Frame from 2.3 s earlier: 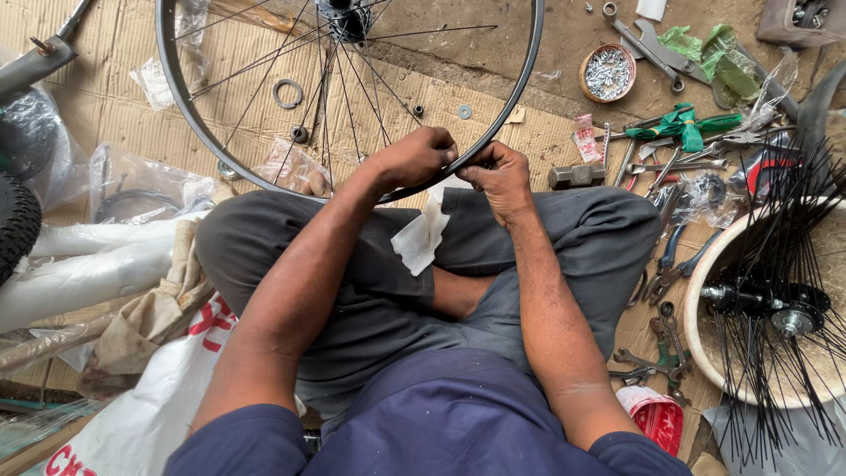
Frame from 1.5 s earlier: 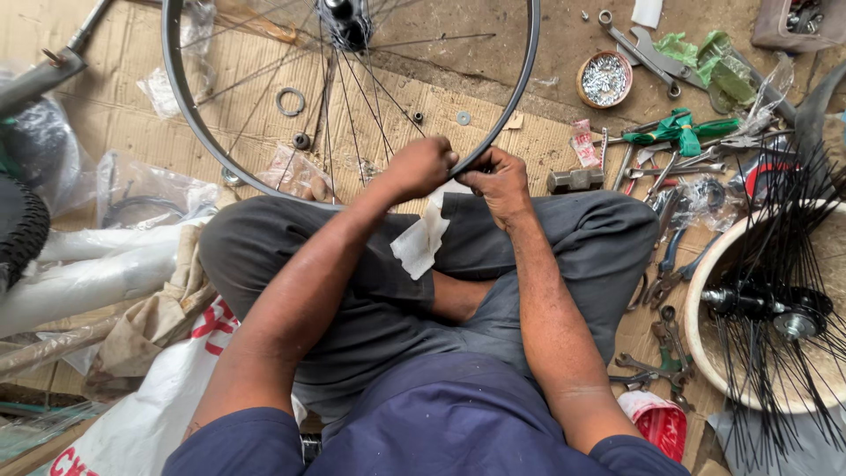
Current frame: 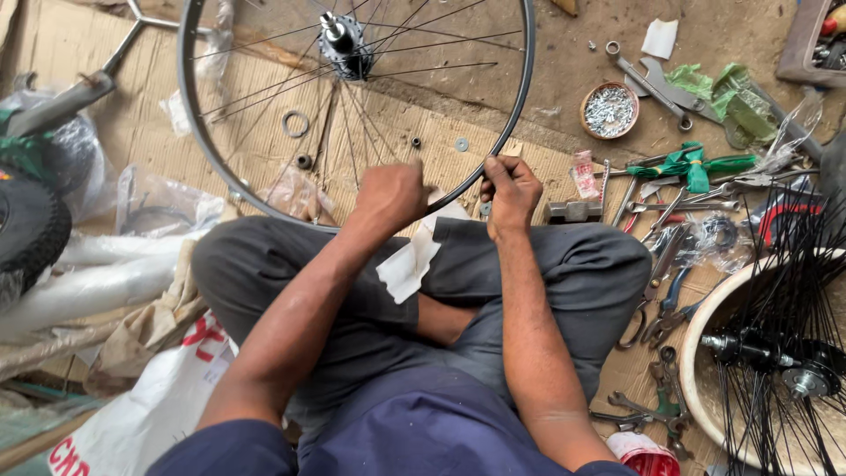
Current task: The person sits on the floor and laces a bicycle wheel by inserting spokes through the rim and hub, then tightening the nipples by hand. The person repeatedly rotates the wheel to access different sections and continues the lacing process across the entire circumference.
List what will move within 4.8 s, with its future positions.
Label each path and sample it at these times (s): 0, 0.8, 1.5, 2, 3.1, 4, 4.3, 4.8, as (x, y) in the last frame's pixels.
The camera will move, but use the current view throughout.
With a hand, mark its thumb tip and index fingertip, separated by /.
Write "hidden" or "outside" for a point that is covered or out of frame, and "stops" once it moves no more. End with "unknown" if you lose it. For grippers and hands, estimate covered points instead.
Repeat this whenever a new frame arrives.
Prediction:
bicycle wheel with dark rim: (349, 48) (342, 37) (347, 42) (370, 23) (348, 47) stops
left hand: (439, 182)/(415, 176) (405, 13)/outside (420, 97)/(428, 96) (453, 159)/(449, 173) (446, 164)/(431, 157) (448, 165)/(437, 164) (447, 162)/(438, 162) (445, 179)/(434, 170)
right hand: (491, 158)/(492, 162) (483, 167)/(486, 170) (484, 171)/(486, 176) (449, 199)/(448, 202) (455, 190)/(461, 189) (448, 193)/(452, 191) (449, 191)/(451, 189) (455, 191)/(461, 185)

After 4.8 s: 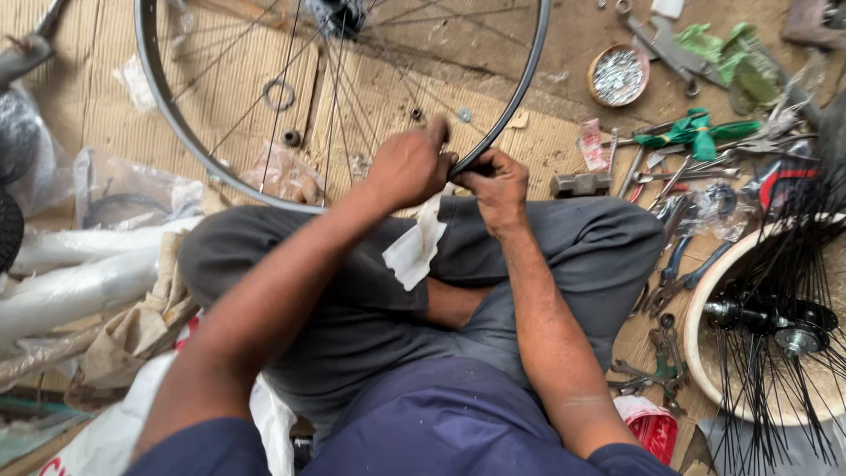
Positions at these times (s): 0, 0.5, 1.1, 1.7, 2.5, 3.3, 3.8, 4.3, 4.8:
bicycle wheel with dark rim: (341, 16) (341, 7) (341, 6) (339, 2) (334, 3) (344, 1) (352, 4) outside outside
left hand: (450, 161)/(437, 151) (467, 151)/(462, 150) (472, 142)/(455, 151) (472, 143)/(452, 152) (473, 141)/(457, 157) (442, 169)/(417, 171) (434, 145)/(427, 145) (460, 142)/(444, 134) (463, 139)/(450, 132)
right hand: (459, 173)/(466, 167) (468, 169)/(476, 162) (475, 162)/(481, 155) (475, 163)/(480, 155) (474, 164)/(480, 157) (514, 146)/(512, 137) (483, 165)/(482, 161) (480, 172)/(479, 161) (461, 174)/(466, 172)

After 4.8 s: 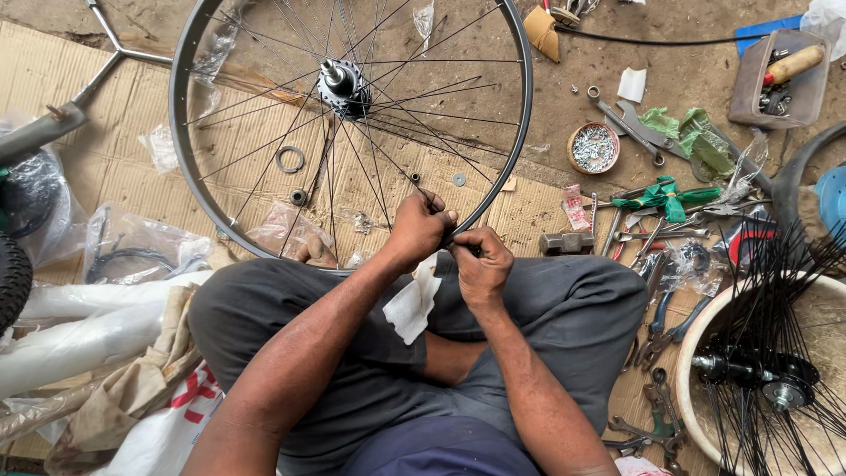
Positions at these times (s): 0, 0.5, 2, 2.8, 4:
bicycle wheel with dark rim: (348, 95) (347, 98) (351, 110) (355, 118) (354, 112)
left hand: (454, 213)/(443, 207) (452, 215)/(440, 211) (464, 207)/(452, 214) (459, 209)/(460, 214) (463, 211)/(461, 214)
right hand: (453, 244)/(458, 243) (460, 240)/(465, 238) (463, 233)/(469, 228) (465, 227)/(469, 227) (464, 225)/(470, 225)

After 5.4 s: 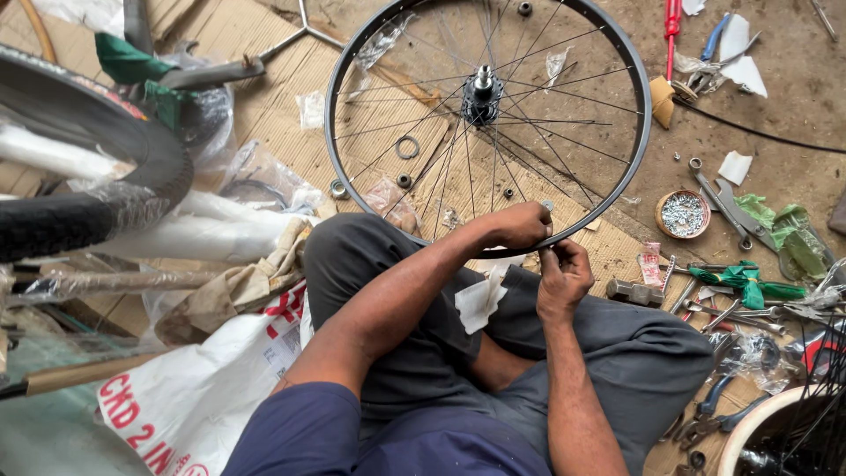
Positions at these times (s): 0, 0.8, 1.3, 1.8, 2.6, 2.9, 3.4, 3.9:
left hand: (551, 234)/(547, 235) (556, 234)/(542, 238) (560, 231)/(547, 234) (556, 230)/(551, 233) (557, 235)/(552, 237) (562, 237)/(549, 240) (564, 247)/(547, 238) (556, 260)/(558, 238)
right hand: (548, 249)/(553, 246) (551, 250)/(559, 245) (554, 248)/(560, 245) (555, 249)/(561, 245) (558, 250)/(564, 251) (556, 255)/(562, 255) (548, 237)/(543, 231) (505, 135)/(519, 107)

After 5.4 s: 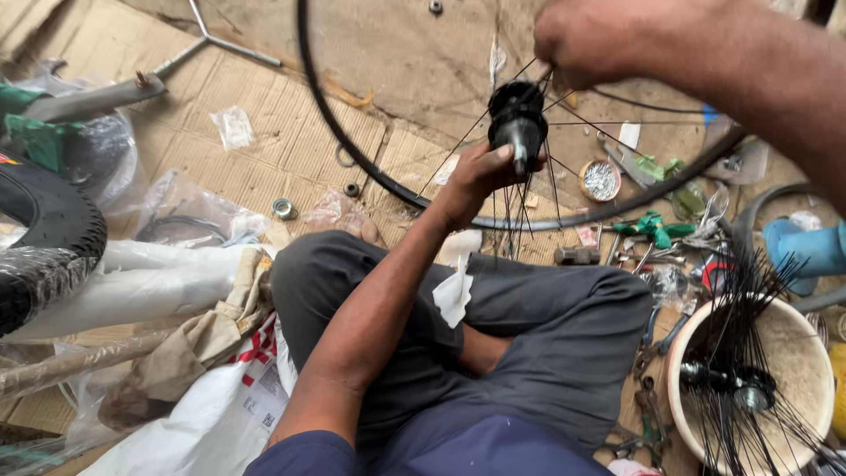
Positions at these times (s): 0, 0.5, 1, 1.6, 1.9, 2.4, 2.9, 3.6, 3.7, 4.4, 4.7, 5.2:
bicycle wheel with dark rim: (518, 116) (467, 93) (430, 104) (427, 103) (419, 104) (419, 104) (414, 105) (425, 105) stops
left hand: (504, 150)/(528, 140) (490, 165)/(490, 155) (447, 154)/(445, 167) (403, 146)/(397, 152) (399, 144)/(396, 149) (399, 156)/(387, 145) (420, 158)/(404, 161) (400, 151)/(399, 148) (398, 152)/(396, 154) (417, 164)/(400, 150) (441, 158)/(439, 166) (426, 163)/(401, 142)
right hand: (570, 69)/(578, 72) (502, 25)/(500, 26) (463, 50)/(467, 37) (468, 170)/(463, 179) (504, 149)/(483, 149) (441, 135)/(443, 154) (459, 161)/(459, 161) (439, 128)/(436, 128) (436, 128)/(433, 129) (432, 200)/(434, 192) (426, 198)/(426, 190) (463, 228)/(453, 228)

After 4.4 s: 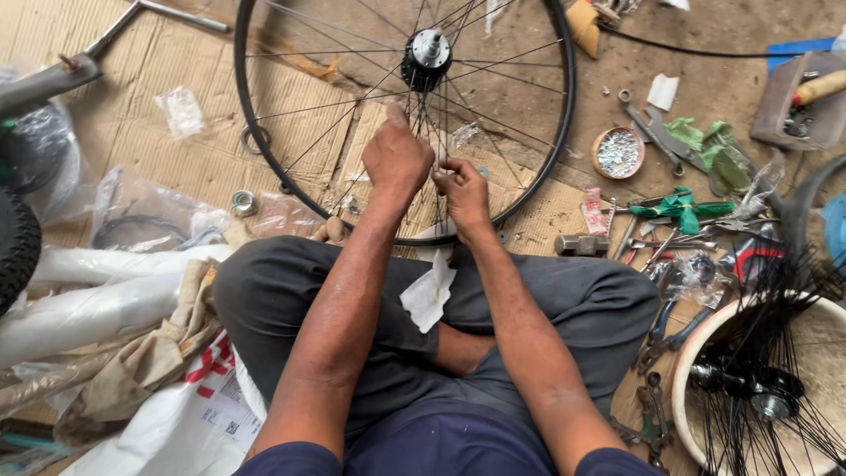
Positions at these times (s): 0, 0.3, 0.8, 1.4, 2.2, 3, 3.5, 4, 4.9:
bicycle wheel with dark rim: (420, 63) (418, 61) (423, 64) (417, 75) (431, 102) (428, 115) (405, 104) (389, 108) (395, 135)
left hand: (418, 136)/(399, 120) (443, 130)/(441, 139) (428, 133)/(400, 109) (378, 139)/(367, 129) (426, 213)/(412, 214) (462, 242)/(450, 246) (478, 200)/(468, 205) (486, 194)/(477, 197) (485, 179)/(475, 198)
right hand: (436, 174)/(439, 164) (428, 175)/(430, 163) (466, 211)/(457, 209) (457, 218)/(451, 220) (474, 223)/(479, 208) (517, 207)/(520, 208) (558, 169)/(565, 161) (548, 208)/(548, 197) (531, 218)/(528, 206)

